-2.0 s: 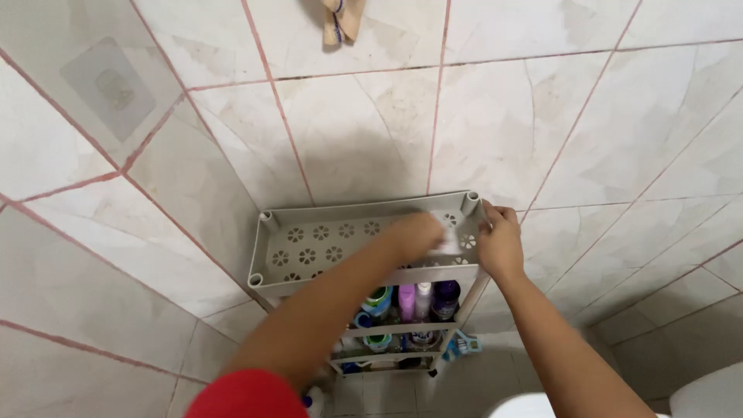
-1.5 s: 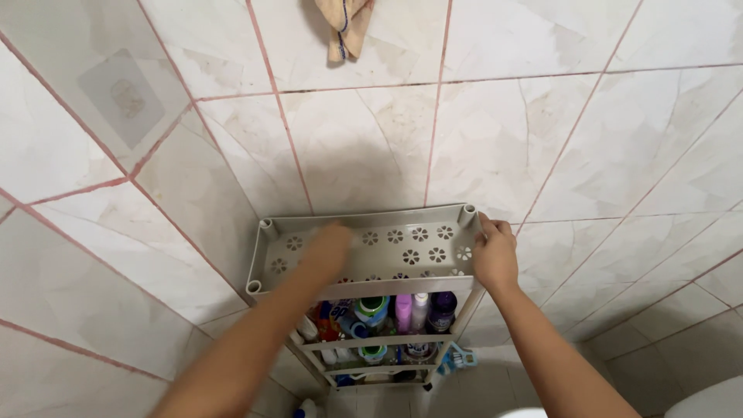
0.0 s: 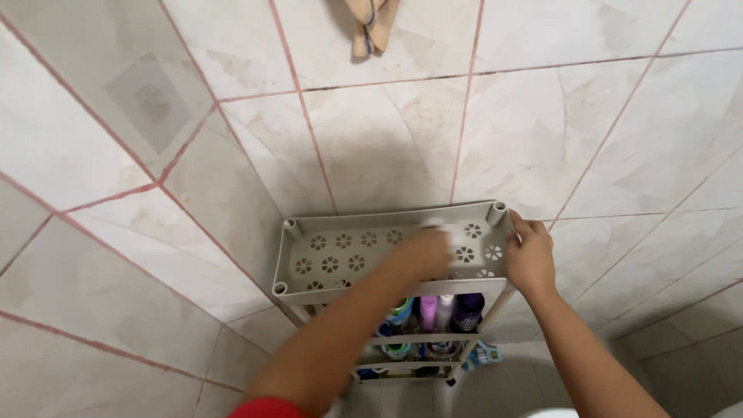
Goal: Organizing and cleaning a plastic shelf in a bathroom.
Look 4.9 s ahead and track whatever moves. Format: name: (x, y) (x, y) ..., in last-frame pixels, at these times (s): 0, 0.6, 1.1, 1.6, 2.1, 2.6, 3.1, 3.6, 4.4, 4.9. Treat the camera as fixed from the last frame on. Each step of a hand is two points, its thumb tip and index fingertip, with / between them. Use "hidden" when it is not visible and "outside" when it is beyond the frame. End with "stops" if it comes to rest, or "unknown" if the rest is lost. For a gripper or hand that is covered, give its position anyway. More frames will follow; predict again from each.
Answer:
white cleaning wipe: (439, 229) (487, 240) (335, 254) (294, 255) (314, 261) (314, 268) (310, 248) (350, 238) (478, 231) (342, 256)
left hand: (444, 264)/(439, 262) (479, 267)/(481, 265) (311, 266)/(323, 243) (284, 265)/(276, 237) (286, 270)/(277, 232) (284, 255)/(282, 236) (286, 255)/(283, 238) (289, 261)/(279, 235) (282, 269)/(277, 230) (289, 267)/(285, 233)
right hand: (511, 233)/(510, 212) (511, 234)/(510, 212) (480, 239)/(466, 207) (308, 272)/(289, 263) (336, 273)/(313, 265) (334, 278)/(300, 265) (322, 278)/(297, 244) (356, 261)/(343, 241) (471, 245)/(475, 228) (356, 270)/(350, 256)

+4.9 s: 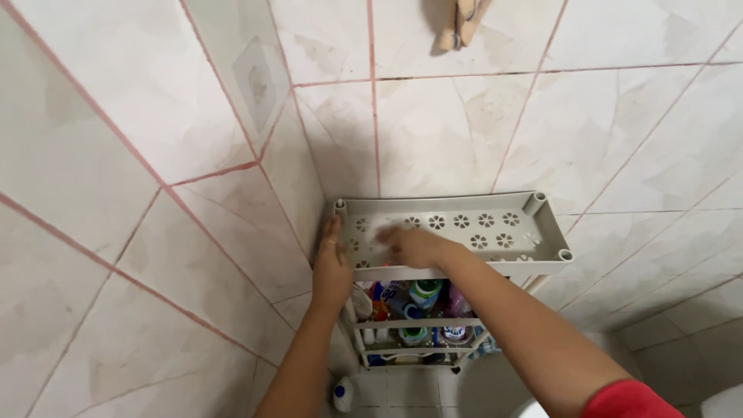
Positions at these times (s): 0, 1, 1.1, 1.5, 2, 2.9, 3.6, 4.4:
white cleaning wipe: (382, 239) (401, 229) (446, 228) (517, 226) (354, 235) (398, 261) (384, 261) (521, 253)
left hand: (340, 247)/(337, 214) (340, 240)/(335, 214) (341, 240)/(335, 214) (338, 240)/(334, 211) (337, 243)/(332, 211) (338, 244)/(332, 214) (337, 236)/(339, 214) (334, 227)/(339, 210)
right hand: (397, 253)/(389, 240) (413, 251)/(390, 239) (453, 243)/(436, 230) (511, 248)/(514, 245) (369, 252)/(355, 240) (402, 264)/(401, 262) (395, 271)/(380, 265) (523, 268)/(518, 253)

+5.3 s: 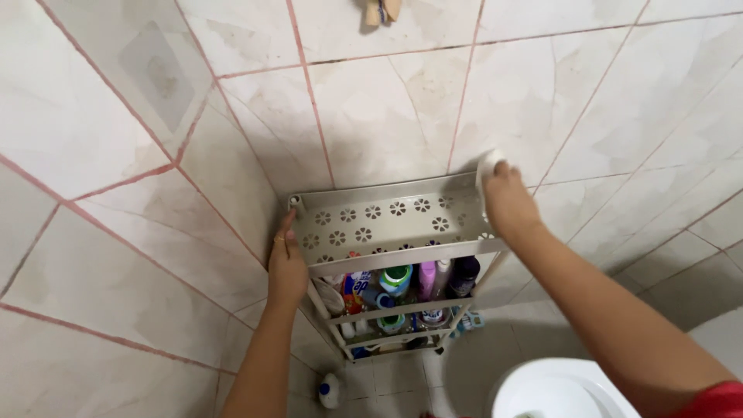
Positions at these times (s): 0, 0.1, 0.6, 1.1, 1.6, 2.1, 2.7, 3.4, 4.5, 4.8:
white cleaning wipe: (488, 172) (490, 184) (480, 191) (476, 191) (483, 190) (479, 190) (474, 182) (469, 182) (307, 218) (305, 219)
right hand: (494, 198)/(489, 190) (489, 218)/(485, 213) (463, 214)/(471, 205) (462, 221)/(470, 194) (466, 212)/(470, 215) (443, 211)/(460, 191) (445, 182)/(481, 171) (444, 180)/(482, 172) (295, 237)/(298, 232) (295, 233)/(299, 210)

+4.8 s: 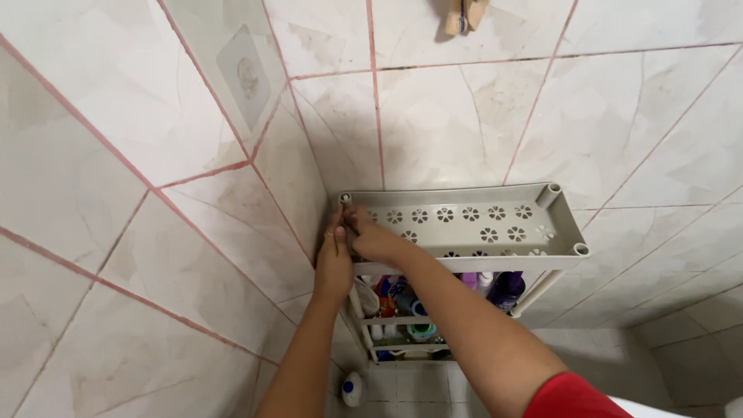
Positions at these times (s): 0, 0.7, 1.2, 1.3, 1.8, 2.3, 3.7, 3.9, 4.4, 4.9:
white cleaning wipe: (353, 216) (353, 218) (352, 242) (353, 244) (404, 258) (534, 228) (525, 213) (527, 206) (392, 215) (413, 224)
right hand: (342, 230)/(347, 207) (354, 240)/(351, 219) (352, 251)/(355, 252) (353, 250)/(360, 255) (407, 259)/(411, 260) (527, 246)/(536, 249) (513, 237)/(498, 215) (499, 233)/(515, 200) (382, 252)/(384, 234) (418, 239)/(405, 214)

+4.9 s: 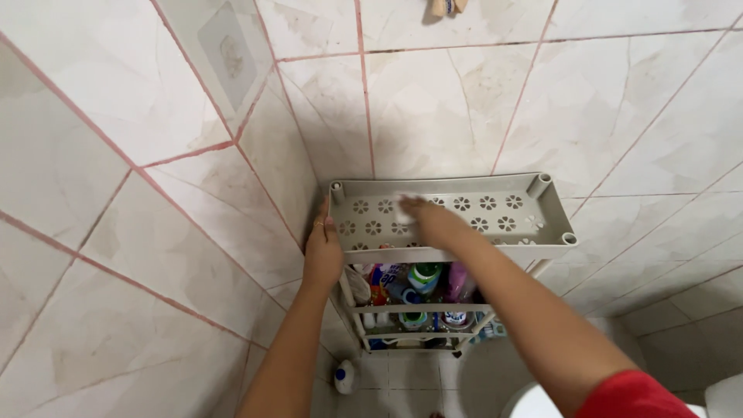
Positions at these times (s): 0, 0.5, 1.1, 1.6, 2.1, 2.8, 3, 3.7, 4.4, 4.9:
white cleaning wipe: (405, 211) (515, 210) (381, 220) (496, 207) (525, 206) (503, 229) (416, 219) (497, 209) (343, 225) (427, 250)
left hand: (328, 215)/(328, 195) (329, 215)/(328, 196) (366, 232)/(371, 216) (541, 227)/(507, 211) (550, 223)/(539, 211) (519, 234)/(504, 240) (446, 224)/(426, 219) (538, 229)/(498, 208) (410, 228)/(379, 235) (512, 242)/(466, 245)
right hand: (410, 226)/(398, 201) (472, 233)/(483, 215) (476, 208)/(457, 197) (557, 218)/(554, 202) (555, 214)/(550, 206) (559, 210)/(557, 200) (557, 209)/(555, 198) (560, 211)/(556, 201) stops

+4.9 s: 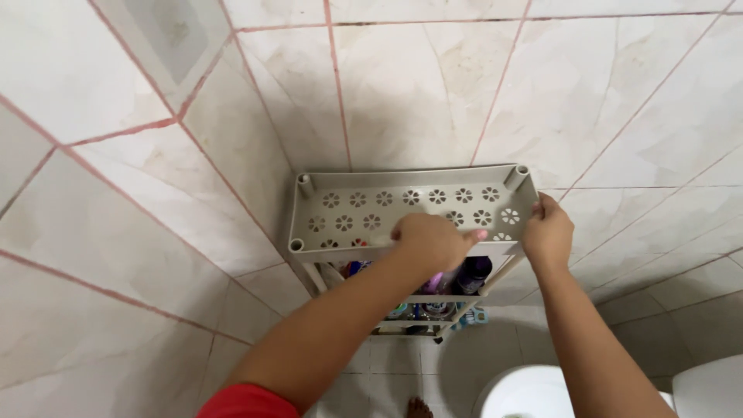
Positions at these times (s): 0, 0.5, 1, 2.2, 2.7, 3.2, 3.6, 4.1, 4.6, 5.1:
white cleaning wipe: (401, 236) (500, 229) (414, 197) (471, 195) (417, 195) (392, 198) (496, 188) (335, 197) (492, 189) (337, 197)
left hand: (485, 229)/(441, 232) (515, 233)/(495, 246) (419, 225)/(412, 214) (504, 209)/(473, 189) (447, 208)/(428, 189) (418, 219)/(409, 214) (536, 211)/(514, 191) (380, 222)/(349, 201) (527, 205)/(514, 189) (384, 214)/(357, 199)
right hand: (538, 201)/(537, 193) (539, 201)/(537, 193) (537, 202)/(535, 193) (537, 203)/(536, 192) (538, 200)/(535, 191) (537, 203)/(538, 190) (533, 206)/(542, 178) (522, 217)/(522, 166) (516, 203)/(519, 164) (517, 207)/(518, 162)

